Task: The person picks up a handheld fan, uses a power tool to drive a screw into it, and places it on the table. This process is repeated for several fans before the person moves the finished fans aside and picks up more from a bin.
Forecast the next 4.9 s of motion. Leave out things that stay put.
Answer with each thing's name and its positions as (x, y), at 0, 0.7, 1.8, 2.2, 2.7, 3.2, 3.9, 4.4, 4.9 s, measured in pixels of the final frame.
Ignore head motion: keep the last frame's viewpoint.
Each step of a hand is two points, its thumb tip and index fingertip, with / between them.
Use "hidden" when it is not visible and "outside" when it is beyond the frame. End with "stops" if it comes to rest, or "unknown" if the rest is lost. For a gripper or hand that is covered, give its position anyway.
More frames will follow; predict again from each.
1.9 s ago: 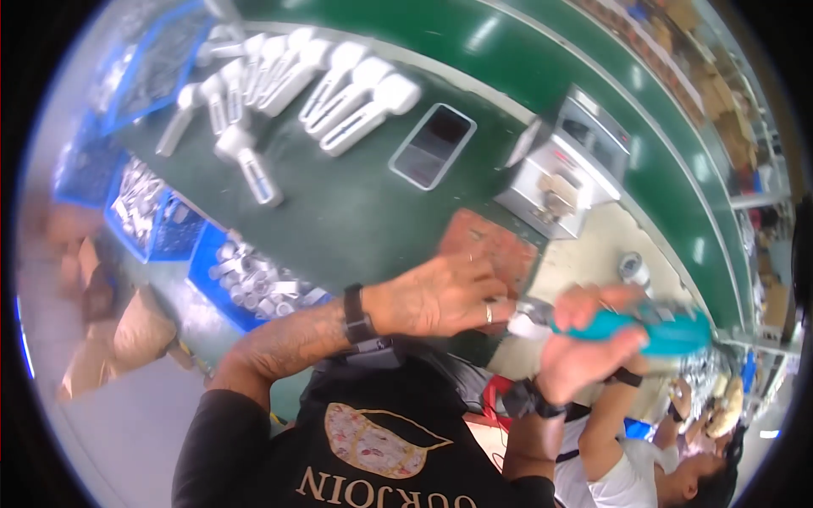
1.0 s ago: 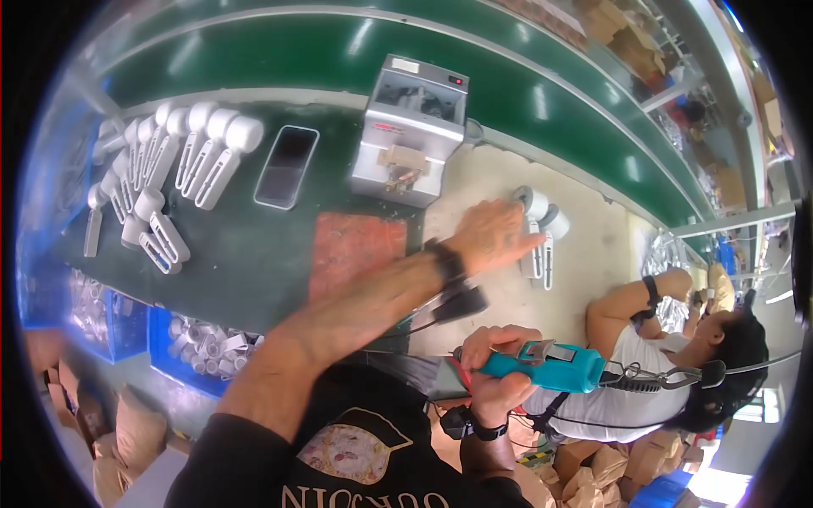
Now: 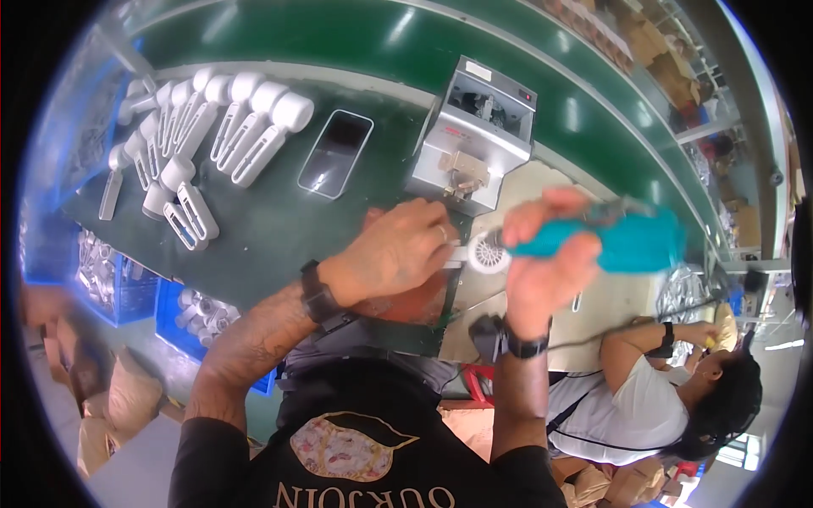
teal electric screwdriver: (597, 241) (564, 205) (564, 194) (546, 150) (555, 189) (548, 258) (589, 323) (566, 340) (589, 390)
white handheld fan: (464, 254) (451, 266) (452, 263) (446, 258) (447, 263) (447, 262) (442, 309) (115, 215) (130, 207)
left hand: (449, 254)/(451, 239) (440, 278)/(451, 241) (440, 273)/(448, 239) (437, 271)/(451, 237) (434, 268)/(451, 237) (434, 271)/(452, 240) (414, 314)/(418, 296) (125, 227)/(113, 216) (570, 276)/(559, 251)
right hand: (593, 250)/(547, 188) (534, 195)/(505, 178) (538, 180)/(511, 164) (527, 133)/(503, 132) (537, 179)/(506, 168) (523, 265)/(500, 230) (610, 335)/(566, 290) (586, 361)/(546, 311) (578, 410)/(555, 355)

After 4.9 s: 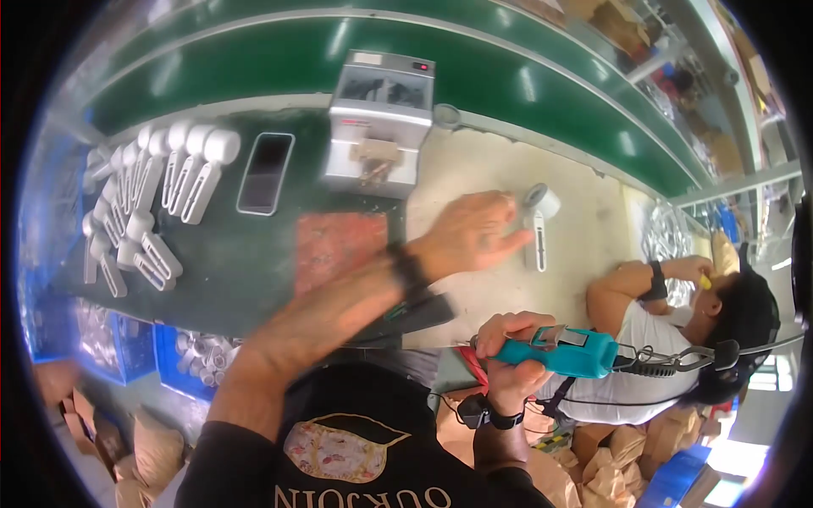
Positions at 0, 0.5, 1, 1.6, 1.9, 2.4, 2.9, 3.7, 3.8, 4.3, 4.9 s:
teal electric screwdriver: (555, 352) (562, 312) (543, 221) (433, 113) (454, 161) (448, 171) (452, 127) (463, 205) (461, 207) (460, 207) (551, 292)
white handheld fan: (539, 225) (533, 228) (400, 253) (379, 237) (381, 239) (379, 240) (378, 241) (376, 240) (376, 241) (375, 236) (113, 283)
left hand: (521, 237)/(505, 214) (521, 238)/(513, 226) (388, 256)/(390, 232) (384, 256)/(385, 224) (388, 255)/(383, 224) (389, 255)/(378, 227) (379, 250)/(377, 225) (380, 250)/(381, 224) (380, 251)/(383, 224) (382, 245)/(385, 217) (139, 295)/(124, 292)
right hand: (542, 375)/(513, 321) (541, 314)/(526, 285) (538, 221)/(489, 188) (404, 111)/(392, 118) (422, 157)/(413, 151) (416, 173)/(409, 178) (414, 119)/(405, 119) (437, 213)/(423, 187) (435, 215)/(421, 190) (423, 218)/(418, 208) (587, 295)/(537, 258)

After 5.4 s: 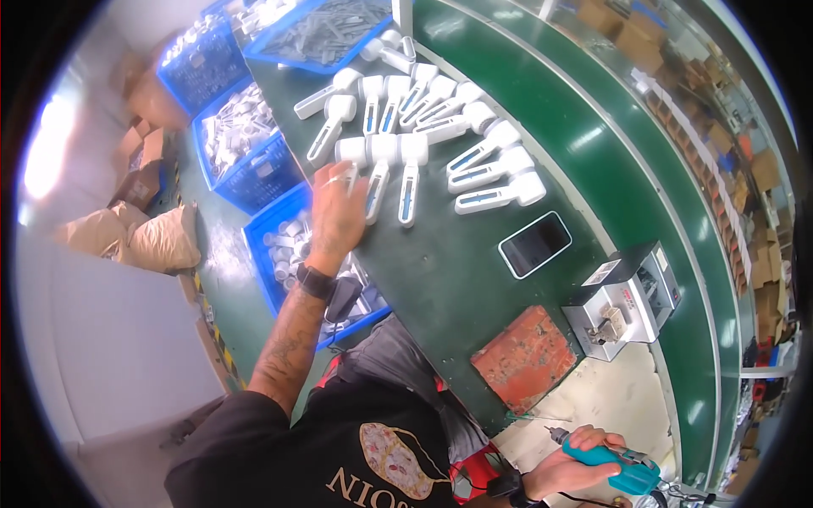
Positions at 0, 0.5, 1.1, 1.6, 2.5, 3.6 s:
teal electric screwdriver: (610, 462) (605, 457) (608, 455) (595, 468) (595, 453) (597, 451)
white handheld fan: (410, 178) (398, 176) (298, 249) hidden hidden hidden
white handheld fan: (330, 127) (330, 127) (330, 127) (348, 109) hidden hidden
white handheld fan: (348, 171) (350, 169) (279, 252) hidden hidden hidden
white handheld fan: (380, 178) (378, 165) (289, 254) hidden hidden hidden
bunch of white handheld fans: (442, 103) (442, 103) (442, 103) (442, 103) (442, 103) (285, 204)
left hand: (358, 183)/(346, 163) (393, 206)/(377, 183) (300, 243)/(279, 236) (395, 121)/(360, 113) (338, 195)/(319, 170) (301, 236)/(284, 221)
right hand: (619, 470)/(611, 432) (611, 464)/(601, 427) (615, 460)/(603, 425) (601, 475)/(593, 437) (597, 458)/(589, 423) (598, 460)/(593, 419)

